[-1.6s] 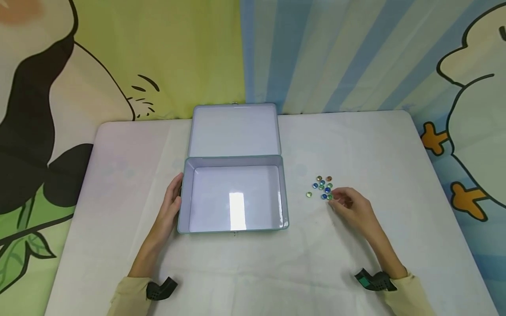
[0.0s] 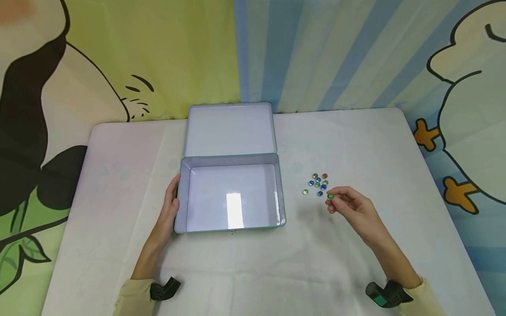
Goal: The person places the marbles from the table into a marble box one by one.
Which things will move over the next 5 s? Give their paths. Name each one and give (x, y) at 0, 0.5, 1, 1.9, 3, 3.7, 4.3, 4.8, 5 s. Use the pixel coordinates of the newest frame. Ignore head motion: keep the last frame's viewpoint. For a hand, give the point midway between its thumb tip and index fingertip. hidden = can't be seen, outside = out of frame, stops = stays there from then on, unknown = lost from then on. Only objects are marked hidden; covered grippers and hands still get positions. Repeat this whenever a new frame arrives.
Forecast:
green glass marble: (330, 197) (314, 200) (289, 200) (218, 185) (188, 227) stops
right hand: (329, 199) (314, 201) (289, 202) (215, 188) (206, 185) (304, 220) (315, 208) (325, 189) (323, 188)

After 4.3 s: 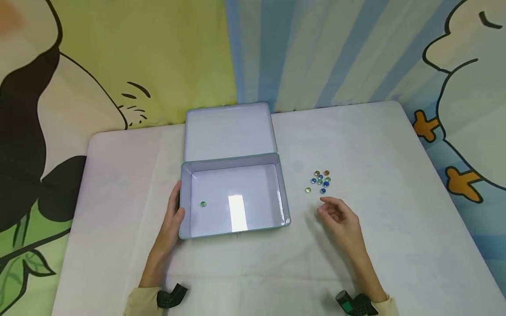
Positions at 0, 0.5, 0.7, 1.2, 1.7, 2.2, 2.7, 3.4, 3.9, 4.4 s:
dark blue glass marble: (326, 184) (325, 184) (326, 184) (327, 186) (330, 184) (320, 189) (303, 190) (278, 190) (252, 184) (211, 183)
right hand: (319, 206) (327, 186) (326, 185) (323, 188) (327, 185) (318, 192) (304, 196) (277, 195) (248, 188) (207, 186)

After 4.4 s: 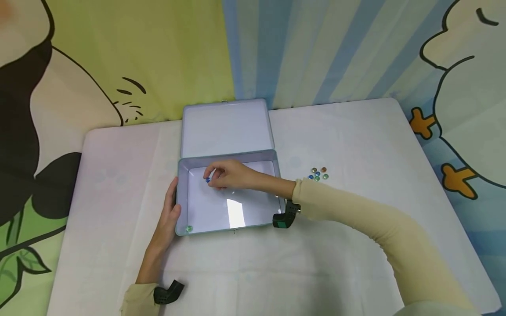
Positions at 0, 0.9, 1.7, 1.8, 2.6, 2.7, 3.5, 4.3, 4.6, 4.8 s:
dark blue glass marble: (208, 180) (202, 184) (198, 231) stops
right hand: (204, 183) (199, 186) (285, 212) (290, 211) (304, 204) (306, 203) (322, 170) (321, 169) (328, 168) (327, 173)

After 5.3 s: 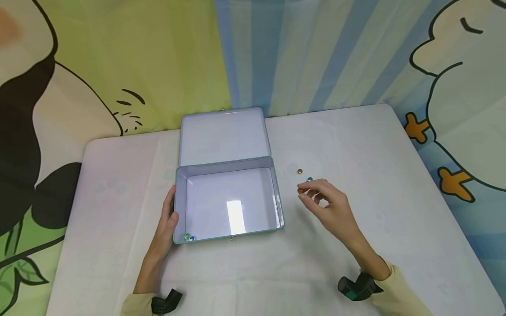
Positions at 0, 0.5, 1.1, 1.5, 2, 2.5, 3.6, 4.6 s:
red-orange glass marble: (300, 190) (277, 194) (257, 194) (235, 191) (208, 193) (197, 195) (194, 233) (194, 233)
right hand: (299, 195) (274, 198) (253, 198) (231, 195) (204, 197) (194, 200) (248, 198) (301, 197)

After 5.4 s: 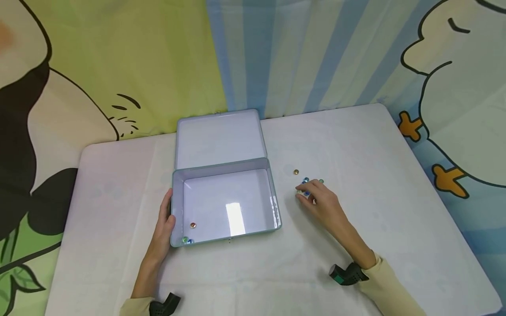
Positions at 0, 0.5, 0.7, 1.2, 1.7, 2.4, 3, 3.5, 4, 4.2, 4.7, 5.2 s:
pale yellow glass marble: (299, 192) (289, 196) (280, 196) (249, 188) (222, 186) (208, 192) (194, 230) stops
light green glass marble: (322, 181) (322, 181) (322, 181) (322, 181) (322, 181) (322, 181) (322, 181) (322, 181) (321, 181) (315, 179) (294, 181) (284, 186)
right hand: (296, 195) (286, 200) (278, 199) (245, 188) (220, 183) (207, 196) (217, 179) (314, 178) (316, 182) (313, 180) (294, 184) (282, 190)

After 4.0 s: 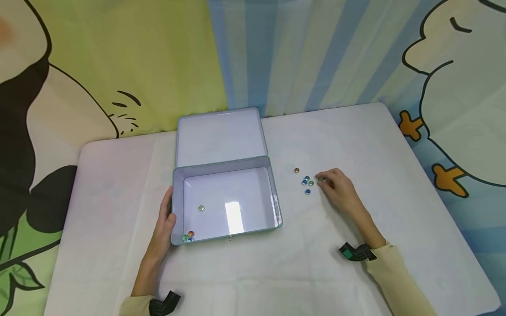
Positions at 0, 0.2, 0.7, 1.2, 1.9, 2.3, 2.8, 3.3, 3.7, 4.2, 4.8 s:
light green glass marble: (322, 180) (316, 178) (296, 179) (286, 185) (282, 187) (277, 188) (273, 191) (265, 188) (253, 183) (221, 179) (219, 189)
right hand: (317, 181) (314, 178) (295, 183) (283, 189) (278, 190) (273, 192) (269, 194) (261, 191) (249, 186) (217, 182) (214, 192)

